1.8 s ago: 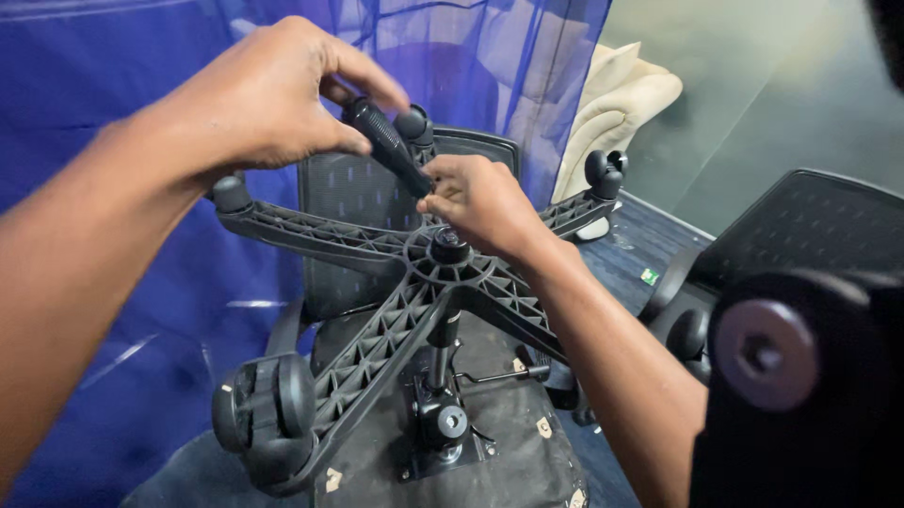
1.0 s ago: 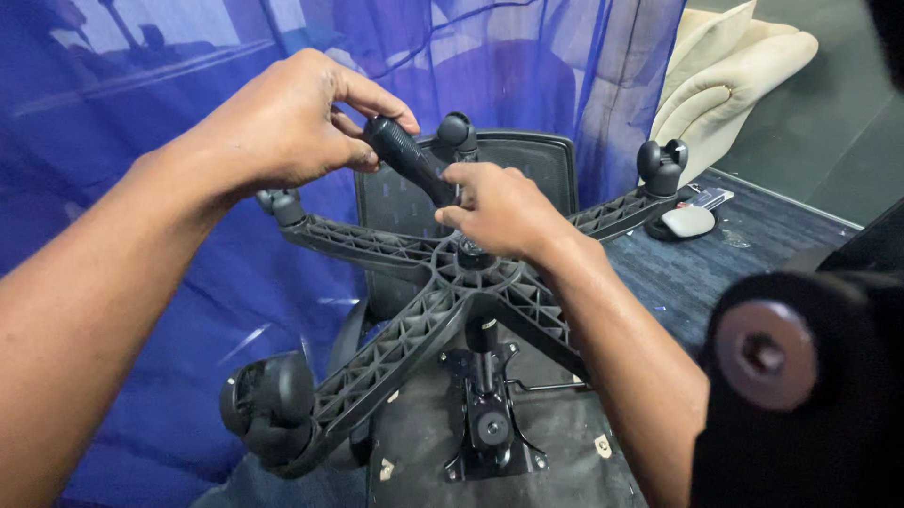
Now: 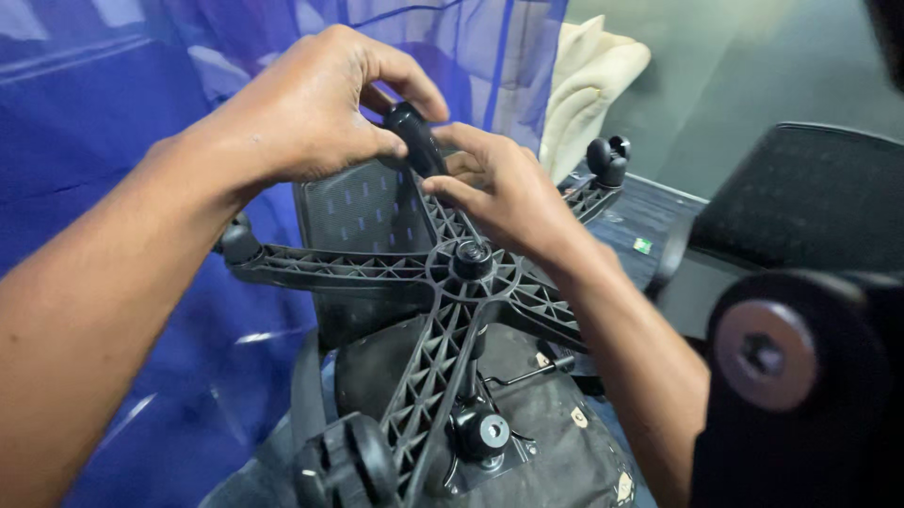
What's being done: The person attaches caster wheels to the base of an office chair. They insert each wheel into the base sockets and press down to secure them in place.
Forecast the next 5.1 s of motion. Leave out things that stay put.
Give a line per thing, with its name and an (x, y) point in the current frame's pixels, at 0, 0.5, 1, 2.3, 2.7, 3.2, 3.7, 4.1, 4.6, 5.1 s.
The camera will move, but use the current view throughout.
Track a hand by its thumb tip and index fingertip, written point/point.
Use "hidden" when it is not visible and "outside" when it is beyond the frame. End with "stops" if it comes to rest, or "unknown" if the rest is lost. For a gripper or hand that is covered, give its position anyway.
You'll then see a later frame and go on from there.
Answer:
black-handled screwdriver: (427, 158) (389, 181) (387, 198) (405, 187) (409, 170) (425, 157) (403, 159) (398, 151) (402, 142) (402, 144)
left hand: (409, 152)/(436, 110) (369, 182)/(401, 137) (360, 194)/(374, 165) (394, 146)/(382, 117) (402, 154)/(414, 112) (408, 131)/(422, 93) (391, 118)/(391, 105) (371, 145)/(406, 111) (389, 136)/(407, 88) (386, 132)/(397, 92)
right hand: (429, 190)/(432, 149) (379, 201)/(377, 156) (381, 222)/(386, 192) (411, 222)/(439, 193) (417, 206)/(431, 179) (413, 204)/(440, 203) (396, 192)/(419, 176) (404, 186)/(414, 160) (400, 175)/(419, 140) (399, 182)/(428, 139)

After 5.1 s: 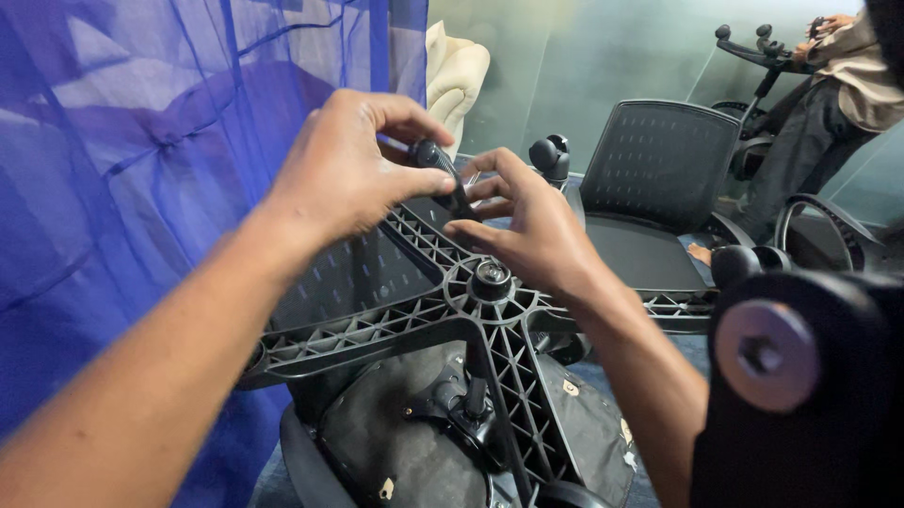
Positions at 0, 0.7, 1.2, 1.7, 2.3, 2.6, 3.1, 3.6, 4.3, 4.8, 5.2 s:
left hand: (448, 183)/(439, 139) (442, 187)/(454, 144) (445, 193)/(447, 149) (446, 181)/(423, 149) (452, 161)/(436, 132) (441, 162)/(416, 138) (442, 170)/(432, 138) (452, 169)/(444, 122) (449, 161)/(423, 122) (458, 165)/(435, 127) (440, 150)/(455, 122)
right hand: (454, 230)/(466, 179) (453, 225)/(438, 185) (440, 236)/(428, 197) (427, 229)/(440, 184) (417, 223)/(425, 185) (433, 210)/(434, 182) (444, 222)/(433, 182) (436, 225)/(433, 181) (463, 211)/(449, 176) (450, 221)/(460, 195) (461, 217)/(465, 191)

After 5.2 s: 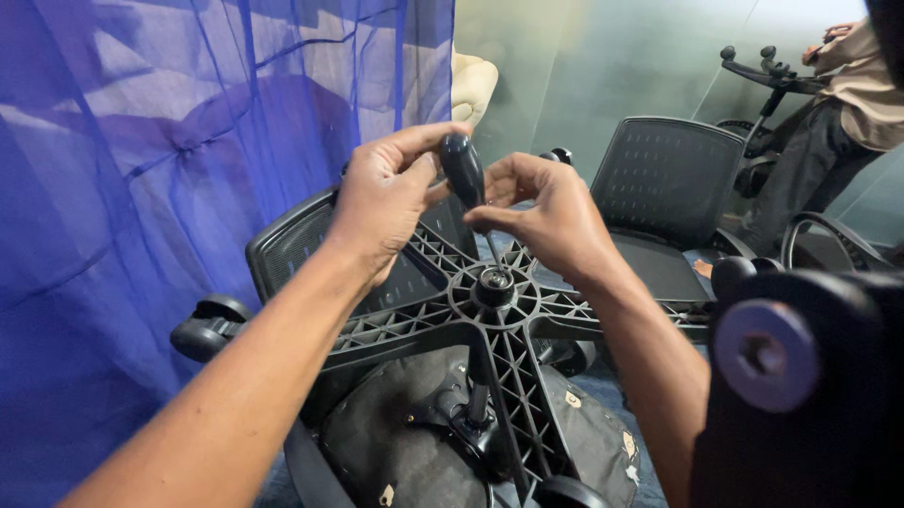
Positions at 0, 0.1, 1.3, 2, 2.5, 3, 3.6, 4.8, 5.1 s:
black-handled screwdriver: (470, 189) (471, 190) (461, 190) (507, 164) (540, 205) (515, 228) (510, 214) (499, 220) (483, 217)
left hand: (452, 155)/(466, 129) (463, 173)/(471, 133) (454, 160)/(439, 127) (489, 209)/(495, 176) (524, 253)/(529, 223) (494, 271)/(501, 248) (492, 247)/(497, 231) (496, 260)/(485, 240) (483, 250)/(475, 227)
right hand: (470, 220)/(475, 195) (463, 224)/(472, 197) (439, 208)/(458, 177) (522, 131)/(532, 77) (557, 167)/(564, 154) (528, 199)/(538, 178) (516, 182)/(529, 173) (501, 193)/(522, 192) (486, 193)/(478, 160)

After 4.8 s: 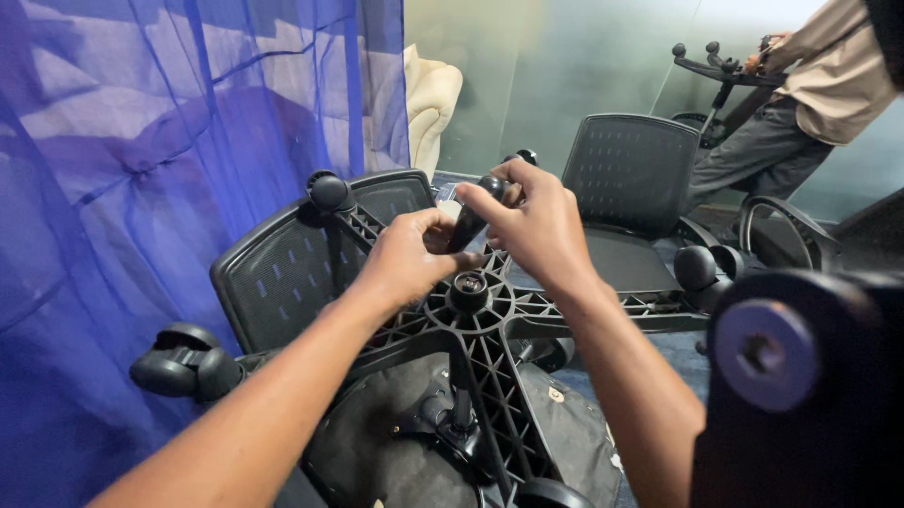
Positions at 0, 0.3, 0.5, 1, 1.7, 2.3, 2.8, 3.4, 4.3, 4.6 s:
black-handled screwdriver: (469, 223) (451, 222) (445, 226) (433, 230) (434, 232) (425, 236) (426, 246) (415, 228) (416, 236) (411, 235)
left hand: (469, 264)/(457, 244) (455, 254)/(446, 231) (451, 257)/(448, 236) (442, 260)/(438, 230) (441, 266)/(435, 239) (432, 273)/(429, 248) (426, 293)/(432, 263) (419, 282)/(418, 250) (423, 272)/(416, 251) (413, 271)/(406, 253)
right hand: (468, 196)/(490, 195) (450, 198)/(442, 165) (443, 209)/(469, 193) (419, 212)/(443, 197) (417, 208)/(459, 204) (406, 219)/(425, 193) (416, 208)/(437, 202) (380, 189)/(392, 162) (408, 204)/(422, 177) (408, 206)/(419, 185)

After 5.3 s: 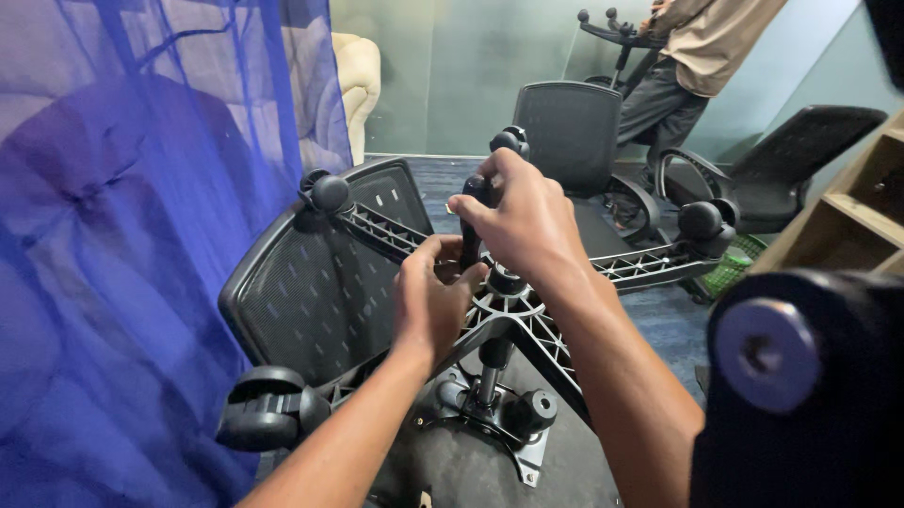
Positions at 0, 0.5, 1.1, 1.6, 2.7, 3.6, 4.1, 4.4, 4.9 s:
black-handled screwdriver: (472, 230) (461, 243) (486, 236) (492, 227) (557, 196) (541, 232) stops
left hand: (481, 271)/(467, 248) (464, 278)/(457, 246) (480, 277)/(469, 252) (498, 262)/(479, 240) (546, 239)/(535, 220) (530, 272)/(513, 250) (530, 274)/(509, 250) (540, 268)/(515, 251) (532, 271)/(520, 258)
right hand: (457, 206)/(490, 186) (459, 217)/(479, 191) (488, 218)/(460, 214) (484, 203)/(489, 202) (561, 174)/(545, 154) (549, 212)/(546, 209) (559, 207)/(541, 195) stops

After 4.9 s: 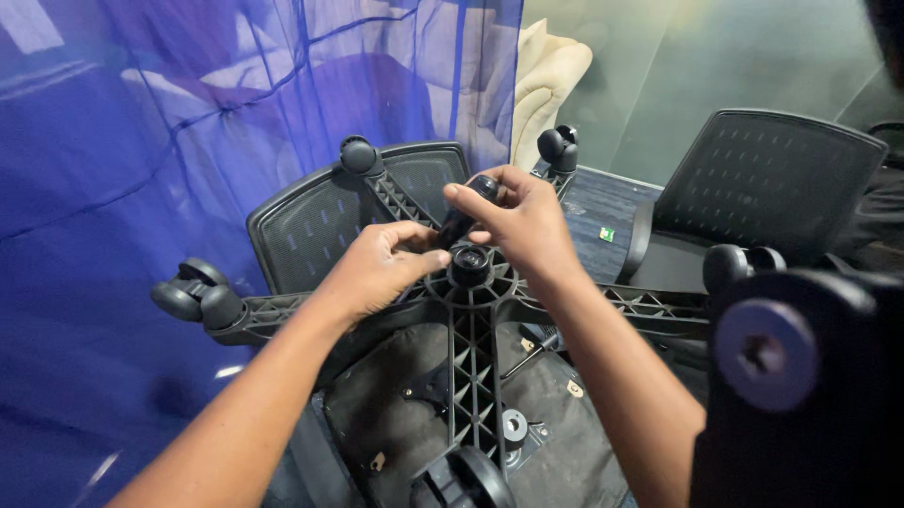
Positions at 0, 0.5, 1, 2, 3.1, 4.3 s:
black-handled screwdriver: (458, 222) (453, 223) (448, 226) (443, 226) (430, 225) (447, 228)
left hand: (438, 258)/(444, 246) (438, 261)/(438, 251) (434, 261)/(439, 247) (430, 250)/(440, 245) (419, 260)/(428, 237) (439, 262)/(444, 241)
right hand: (449, 188)/(459, 188) (451, 197)/(462, 185) (437, 201)/(451, 191) (448, 206)/(445, 185) (438, 209)/(442, 188) (434, 203)/(460, 194)

